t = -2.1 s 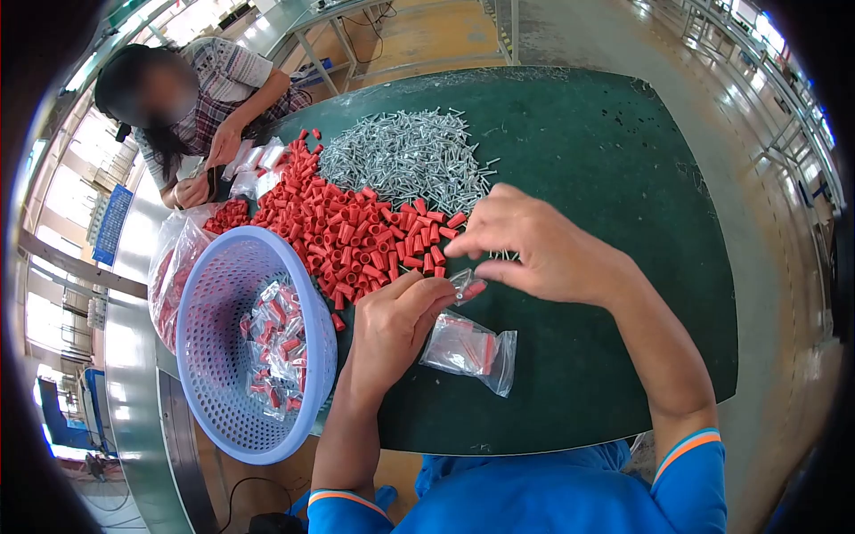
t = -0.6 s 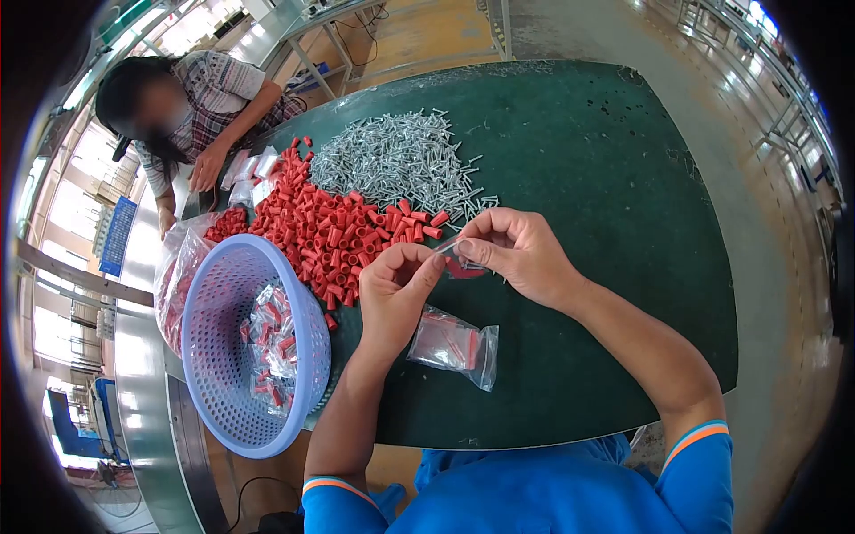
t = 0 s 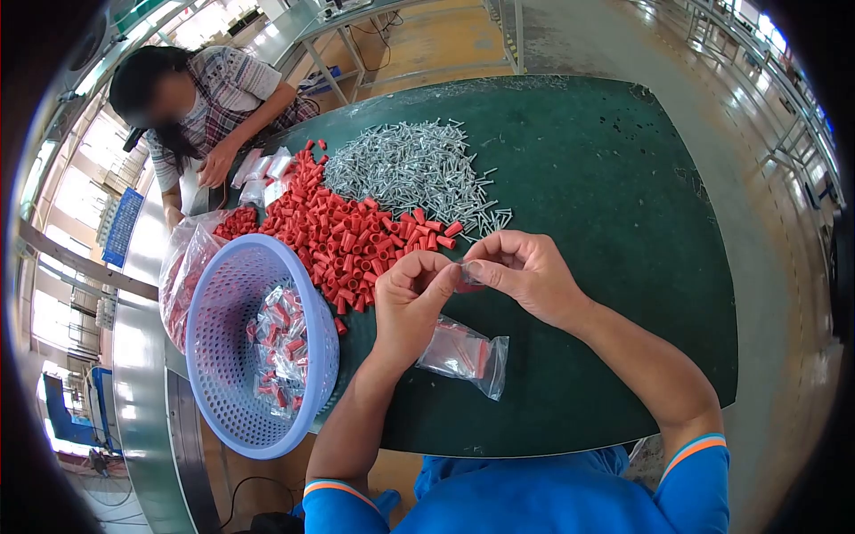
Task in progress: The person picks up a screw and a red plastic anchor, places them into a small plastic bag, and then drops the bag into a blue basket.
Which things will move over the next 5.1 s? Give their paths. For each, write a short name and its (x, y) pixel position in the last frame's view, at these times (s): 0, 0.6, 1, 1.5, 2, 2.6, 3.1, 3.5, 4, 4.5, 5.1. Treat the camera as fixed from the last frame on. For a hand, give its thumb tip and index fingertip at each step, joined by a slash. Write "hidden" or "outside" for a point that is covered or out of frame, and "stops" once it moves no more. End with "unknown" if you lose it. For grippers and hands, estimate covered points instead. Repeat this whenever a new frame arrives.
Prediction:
small clear plastic bag: (466, 276) (477, 278) (481, 282) (482, 295) (487, 287) (479, 272) (483, 274) (455, 310) (228, 336) hidden hidden
small clear plastic bag: hidden hidden hidden hidden hidden hidden hidden hidden hidden (434, 302) (461, 270)
left hand: (454, 267)/(455, 269) (456, 268)/(457, 270) (454, 269)/(459, 273) (462, 277)/(462, 284) (460, 269)/(461, 279) (493, 297)/(488, 284) (479, 288)/(472, 274) (468, 285)/(466, 280) (391, 247)/(421, 239) (377, 252)/(426, 216) (446, 251)/(459, 246)
right hand: (472, 264)/(468, 264) (474, 259)/(475, 260) (475, 261)/(474, 261) (472, 267)/(475, 270) (480, 253)/(481, 260) (482, 246)/(482, 249) (485, 250)/(488, 246) (479, 274)/(481, 271) (267, 243)/(255, 224) (446, 310)/(442, 279) (480, 246)/(472, 243)

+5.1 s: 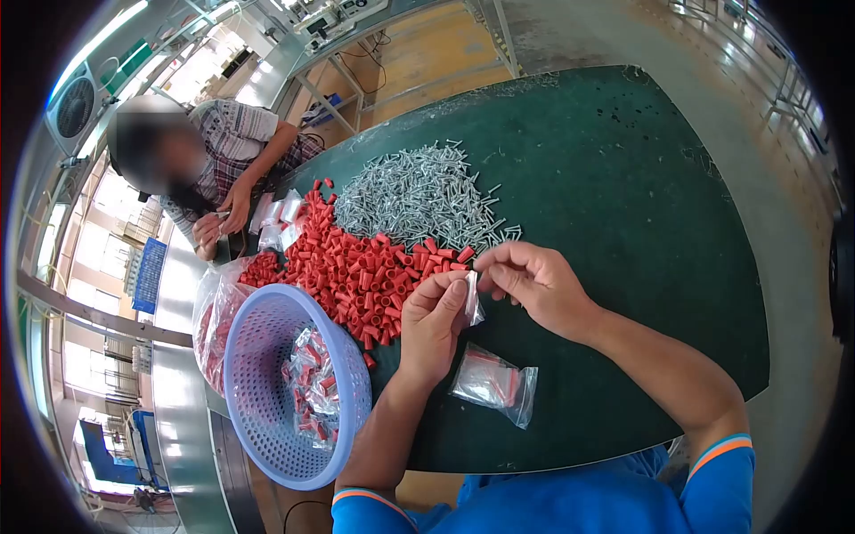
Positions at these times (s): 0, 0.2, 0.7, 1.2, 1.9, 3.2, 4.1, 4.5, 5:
small clear plastic bag: (473, 299) (474, 311) (464, 302) (470, 306) (477, 310) (481, 294) (495, 307) (502, 322) (527, 337)
left hand: (456, 282)/(468, 275) (462, 286)/(476, 280) (450, 285)/(463, 288) (435, 285)/(438, 279) (469, 296)/(465, 299) (474, 292)/(474, 295) (472, 306)/(469, 300) (483, 326)/(479, 330) (505, 348)/(503, 341)
right hand: (487, 275)/(480, 272) (484, 290)/(477, 279) (484, 285)/(487, 284) (485, 290)/(486, 286) (482, 294)/(477, 271) (489, 285)/(495, 284) (488, 290)/(497, 295) outside (417, 410)/(412, 400)

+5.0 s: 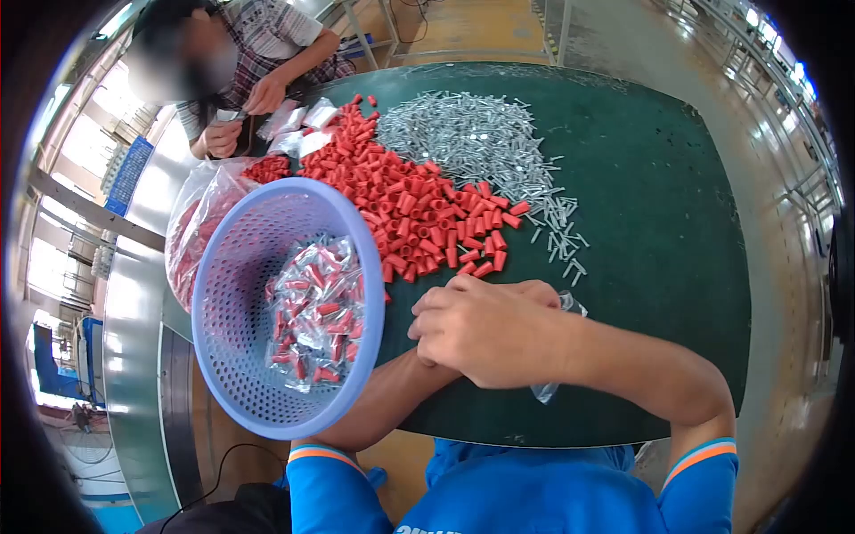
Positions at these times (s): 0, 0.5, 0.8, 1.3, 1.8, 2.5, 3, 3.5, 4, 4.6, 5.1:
small clear plastic bag: (570, 306) hidden hidden hidden (564, 347) hidden hidden hidden hidden (587, 311) (594, 311)
left hand: (546, 311)/(545, 305) (556, 331)/(568, 310) (554, 320)/(555, 311) (549, 330)/(547, 323) (551, 351)/(545, 345) (561, 372)/(573, 344) (557, 374)/(577, 345) (557, 379)/(579, 346) (559, 391)/(582, 348) (564, 322)/(560, 309) (576, 308)/(571, 295)
right hand: (452, 360)/(442, 348) (449, 282)/(442, 282) (513, 344)/(475, 332) (551, 319)/(531, 308) (525, 304)/(504, 295) (414, 335)/(401, 334) (398, 315)/(392, 292) (389, 319)/(391, 296) (402, 313)/(406, 308) (586, 285)/(582, 278) (604, 283)/(608, 281)

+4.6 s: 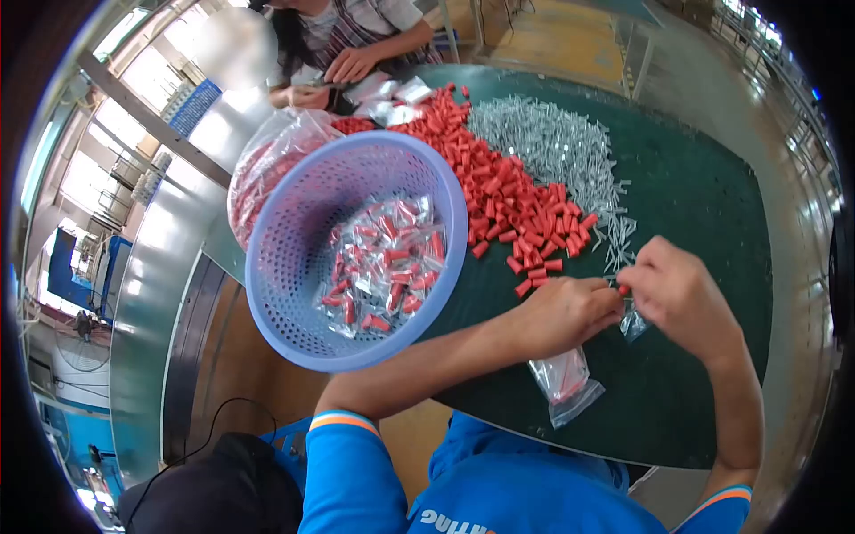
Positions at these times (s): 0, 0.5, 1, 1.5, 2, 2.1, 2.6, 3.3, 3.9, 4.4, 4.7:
small clear plastic bag: (633, 319) (640, 319) (619, 315) (617, 313) (614, 321) (623, 310) (624, 304) (616, 316) (620, 367) (624, 328) (626, 310)
red plastic anchor: hidden hidden hidden hidden hidden hidden hidden (537, 281) (537, 281) (630, 248) (630, 293)
left hand: (611, 325)/(610, 311) (623, 315)/(621, 302) (612, 308)/(613, 292) (614, 306)/(608, 297) (620, 313)/(615, 303) (624, 303)/(617, 294) (632, 307)/(619, 294) (614, 318)/(606, 308) (612, 374)/(615, 362) (609, 328)/(614, 318) (607, 308)/(612, 300)
right hand: (638, 293)/(638, 283) (653, 295)/(657, 293) (635, 293)/(625, 279) (630, 298)/(615, 284) (629, 296)/(611, 279) (643, 280)/(629, 259) (649, 296)/(648, 287) (618, 304)/(616, 280) (584, 292)/(578, 279) (644, 253)/(639, 241) (644, 296)/(641, 271)

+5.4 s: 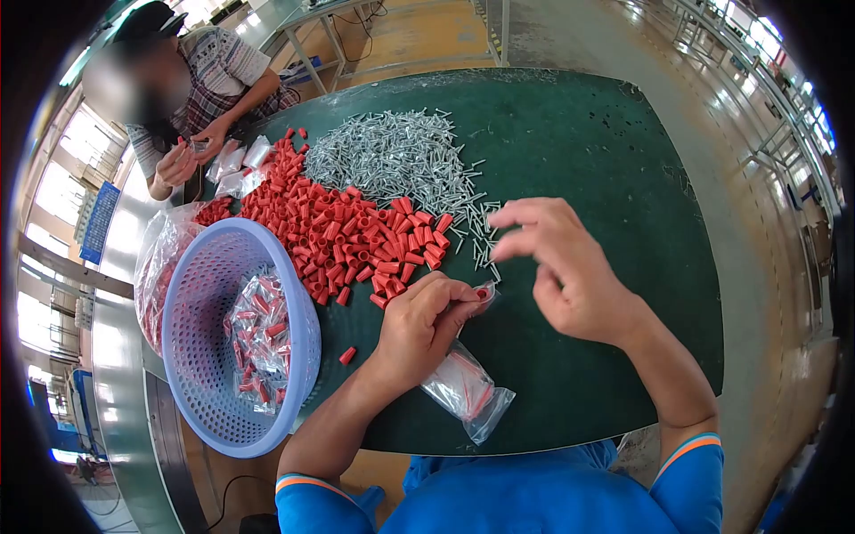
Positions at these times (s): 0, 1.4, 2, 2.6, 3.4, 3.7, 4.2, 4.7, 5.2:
small clear plastic bag: (485, 295) (483, 297) (479, 298) (469, 293) (461, 276) (452, 269) (471, 291) stops
silver screw: hidden hidden (467, 239) (459, 269) hidden hidden hidden hidden hidden
silver screw: hidden hidden (460, 329) (460, 329) (460, 329) (459, 334) (472, 282) hidden hidden
left hand: (473, 306)/(473, 299) (470, 306)/(470, 297) (467, 303)/(465, 294) (460, 291)/(456, 288) (442, 280)/(440, 277) (433, 271)/(429, 269) (459, 291)/(460, 284) (450, 286)/(449, 282) (456, 285)/(452, 274)
right hand: (538, 276)/(494, 253) (474, 239)/(473, 213) (473, 241)/(469, 236) (471, 273)/(460, 244) (500, 261)/(494, 255) (471, 334)/(467, 328) (493, 285)/(496, 275) (495, 267)/(490, 249) (481, 272)/(474, 271)

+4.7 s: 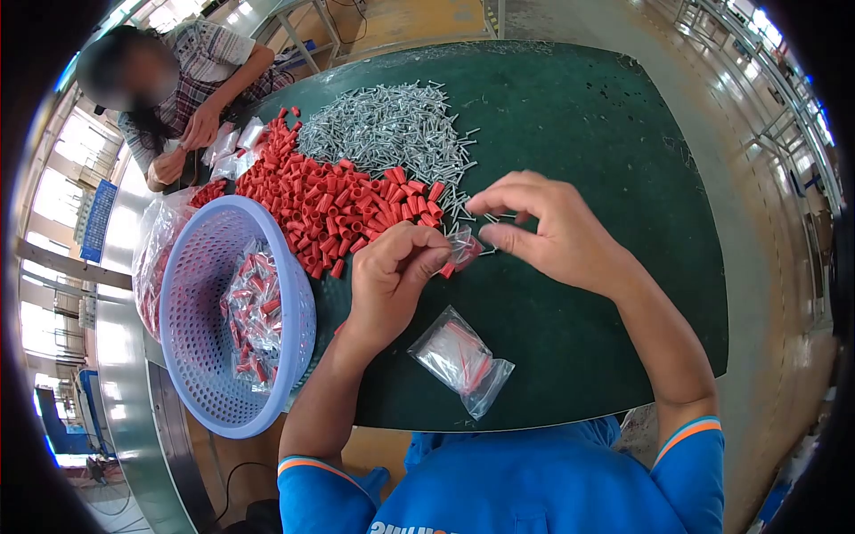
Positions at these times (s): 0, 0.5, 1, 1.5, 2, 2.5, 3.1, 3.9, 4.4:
small clear plastic bag: (462, 248) (463, 254) (460, 255) (460, 261) (457, 256) (463, 264) (473, 276) (475, 263) (477, 266)
right hand: (489, 231)/(483, 213) (474, 235)/(468, 235) (473, 235)/(469, 237) (462, 248)/(460, 247) (466, 244)/(464, 243) (467, 252)/(469, 251) (467, 250)/(466, 252) (471, 235)/(476, 241) (467, 237)/(478, 246)

